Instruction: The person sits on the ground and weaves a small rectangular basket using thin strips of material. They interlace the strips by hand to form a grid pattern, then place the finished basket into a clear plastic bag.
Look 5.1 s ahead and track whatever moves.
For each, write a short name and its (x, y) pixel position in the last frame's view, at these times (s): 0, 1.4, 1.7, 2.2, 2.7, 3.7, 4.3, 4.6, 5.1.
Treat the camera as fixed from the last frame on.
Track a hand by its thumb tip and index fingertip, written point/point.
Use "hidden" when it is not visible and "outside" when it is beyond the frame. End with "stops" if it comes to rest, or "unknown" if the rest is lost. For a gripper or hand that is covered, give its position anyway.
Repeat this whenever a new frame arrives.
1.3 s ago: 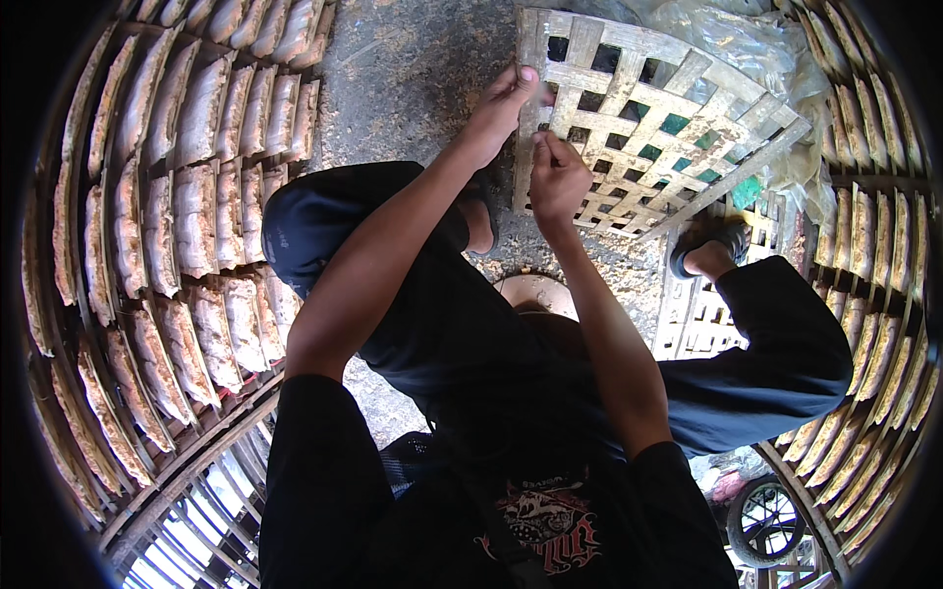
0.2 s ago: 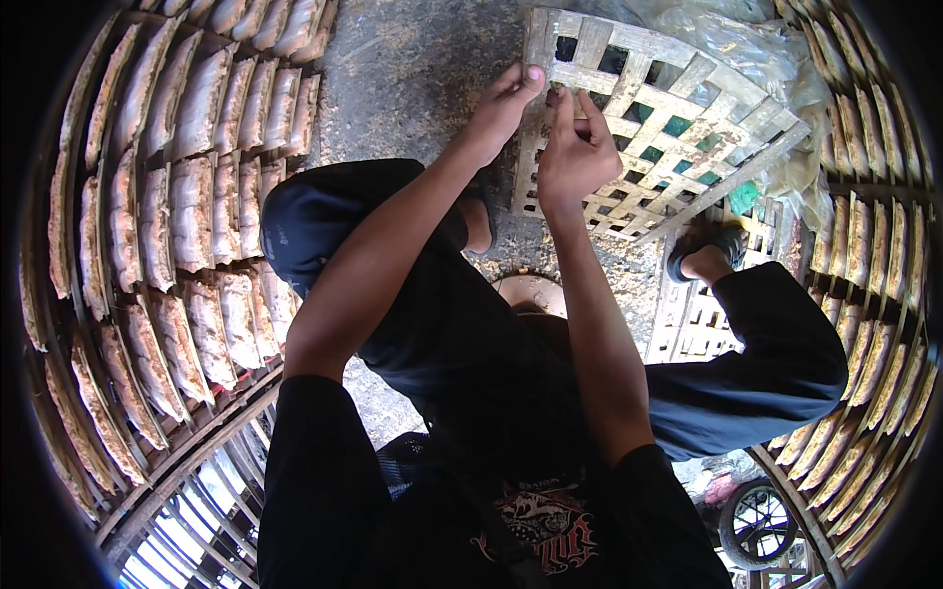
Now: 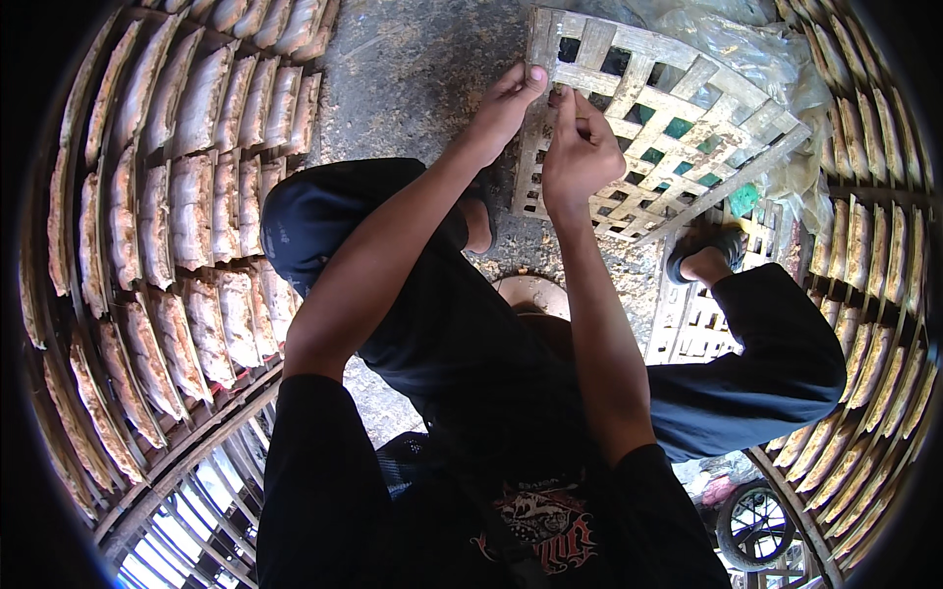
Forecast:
woven bamboo lattice tray: (642, 140) (633, 134) (635, 133) (631, 134) (629, 137) (610, 146) (600, 150) (610, 148) (617, 154)
left hand: (540, 63)/(553, 75) (539, 67)/(552, 75) (539, 67)/(554, 78) (507, 24)/(523, 33) (515, 16)/(531, 17) (536, 28)/(545, 33) (506, 38)/(509, 28) (543, 28)/(550, 31) (559, 32)/(558, 27)
right hand: (563, 94)/(578, 90) (652, 60)/(675, 36) (646, 58)/(655, 27) (652, 39)/(661, 27) (595, 59)/(635, 29) (575, 7)/(590, 35) (577, 21)/(592, 32) (588, 26)/(596, 16) (521, 213)/(517, 228)

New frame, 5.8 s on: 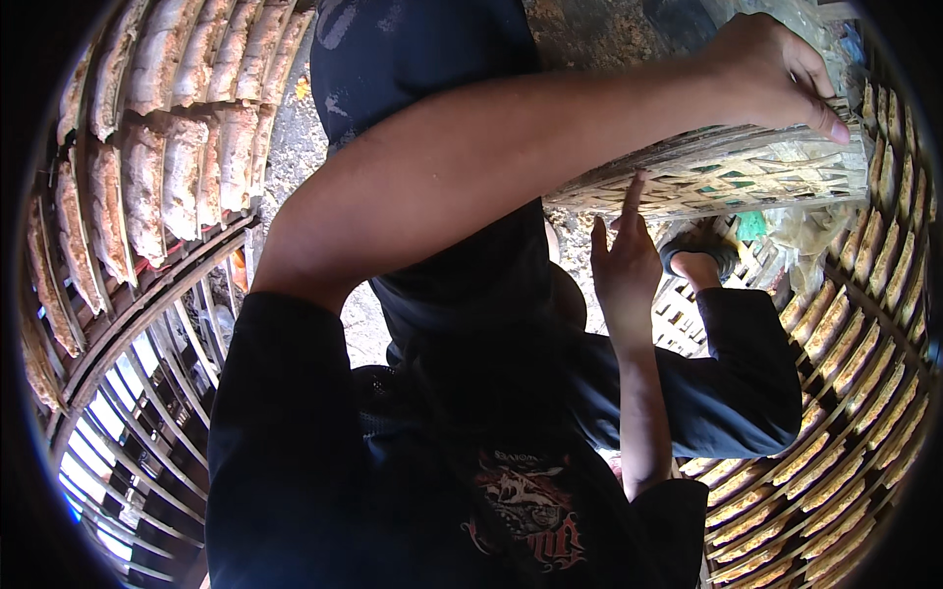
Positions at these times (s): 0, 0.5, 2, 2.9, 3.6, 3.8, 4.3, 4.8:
left hand: (838, 154)/(814, 106) (838, 131)/(836, 111) (806, 93)/(792, 78) (812, 98)/(797, 87) (809, 73)/(792, 57) (783, 64)/(777, 42) (747, 34)/(751, 14) (735, 18)/(738, 0)
right hand: (599, 223)/(634, 175) (590, 214)/(602, 162) (580, 257)/(560, 218) (571, 239)/(547, 204) (558, 228)/(562, 223) (583, 230)/(591, 236) (644, 222)/(643, 224) (578, 226)/(582, 198)

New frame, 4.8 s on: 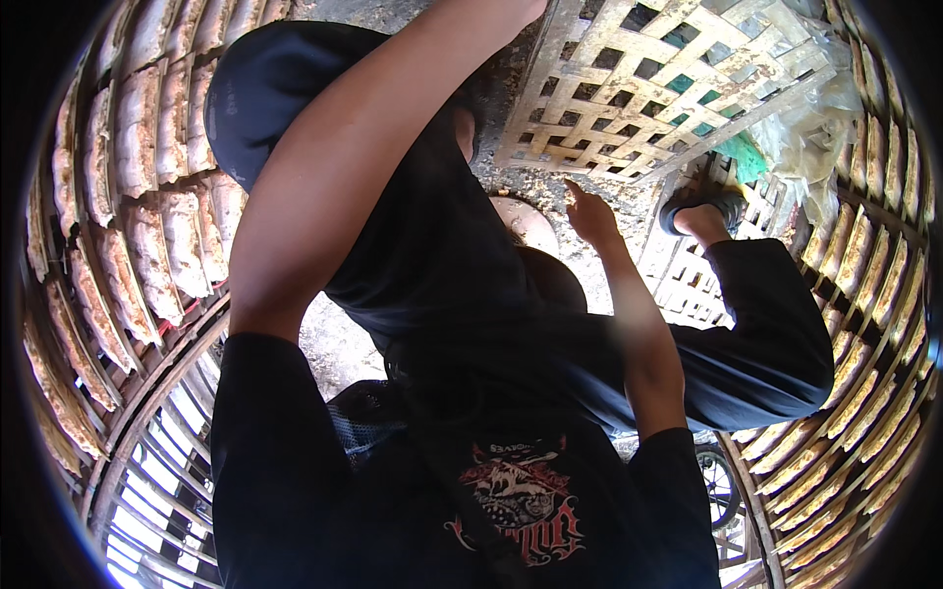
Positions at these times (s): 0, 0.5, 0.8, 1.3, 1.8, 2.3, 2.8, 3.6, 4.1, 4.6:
woven bamboo lattice tray: (651, 88) (638, 80) (628, 69) (640, 80) (652, 83) (651, 91) (646, 81) (640, 78) (640, 72) (637, 70)
right hand: (571, 208)/(569, 179) (544, 196)/(541, 156) (539, 202)/(528, 164) (541, 189)/(527, 143) (541, 195)/(535, 173) (582, 177)/(590, 164) (580, 169)/(583, 166) (633, 182)/(640, 193) (694, 149)/(721, 157) (714, 122)/(732, 126)

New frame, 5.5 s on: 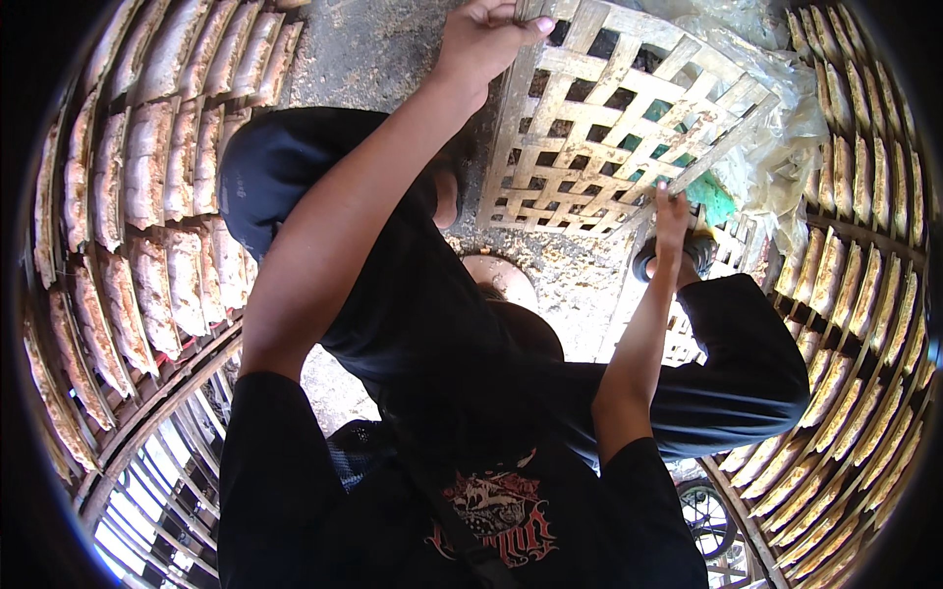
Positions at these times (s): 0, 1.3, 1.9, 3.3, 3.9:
woven bamboo lattice tray: (607, 130) (548, 143) stops
translucent plastic sheet: hidden (691, 124) (686, 128) (687, 130) (690, 143)
left hand: (538, 25)/(532, 6) (471, 20)/(476, 17) (508, 166)/(509, 161) (548, 166)/(548, 164) (384, 130)/(380, 132)
right hand: (663, 184)/(664, 184) (602, 169)/(606, 172) (683, 149)/(701, 156) (708, 177)/(711, 187) (671, 153)/(666, 156)

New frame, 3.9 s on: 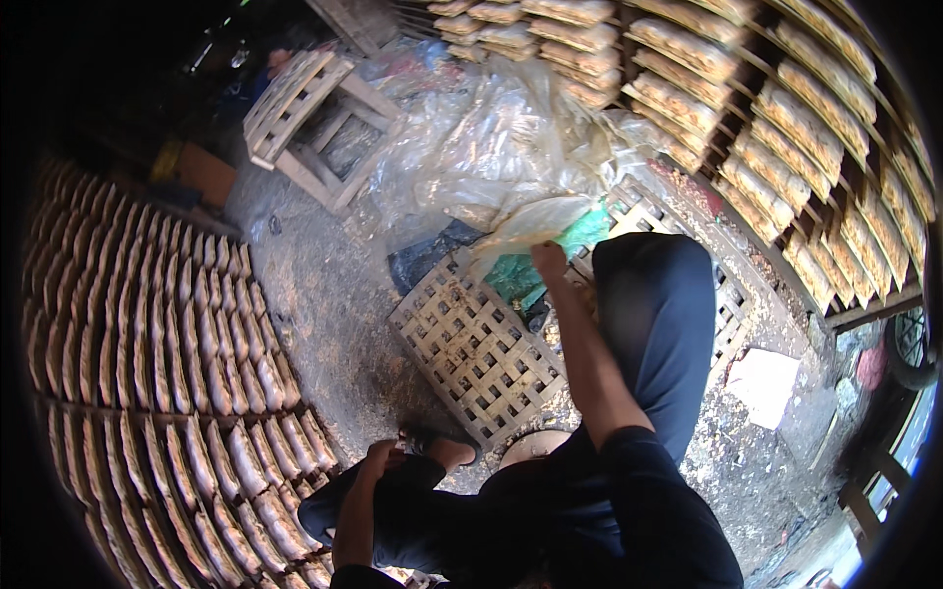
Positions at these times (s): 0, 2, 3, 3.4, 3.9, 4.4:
translucent plastic sheet: (530, 225) (499, 347) (531, 370) (511, 378) (529, 350) (366, 376)
left hand: (393, 439)/(397, 440) (506, 403)/(504, 406) (495, 394)/(502, 400) (529, 399)/(535, 401) (545, 399)/(557, 396) (293, 363)/(297, 358)
right hand: (530, 250)/(534, 254) (567, 319)/(583, 318) (542, 353)/(535, 352) (536, 334)/(536, 335) (513, 324)/(514, 325) (412, 329)/(417, 324)

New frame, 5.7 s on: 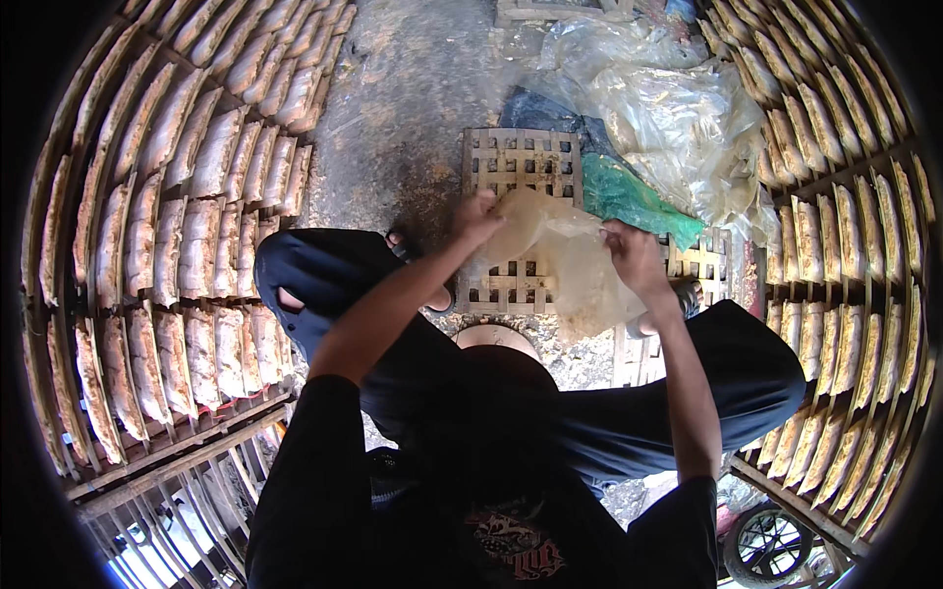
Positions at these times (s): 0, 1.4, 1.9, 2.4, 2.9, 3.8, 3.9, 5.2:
translucent plastic sheet: (557, 247) (559, 279) (555, 202) (572, 222) (582, 218) (602, 190) (602, 191) (548, 209)
left hand: (505, 219)/(492, 193) (477, 255)/(483, 236) (533, 151)/(536, 85) outside (657, 392)/(713, 337) (577, 259)/(629, 299) (567, 239)/(626, 269) (491, 257)/(494, 261)
right hand: (608, 236)/(608, 229) (676, 253)/(670, 241) (631, 250)/(633, 253) (627, 253)/(630, 257) (632, 240)/(631, 253) (661, 210)/(644, 205) (667, 210)/(651, 202) (561, 277)/(552, 274)

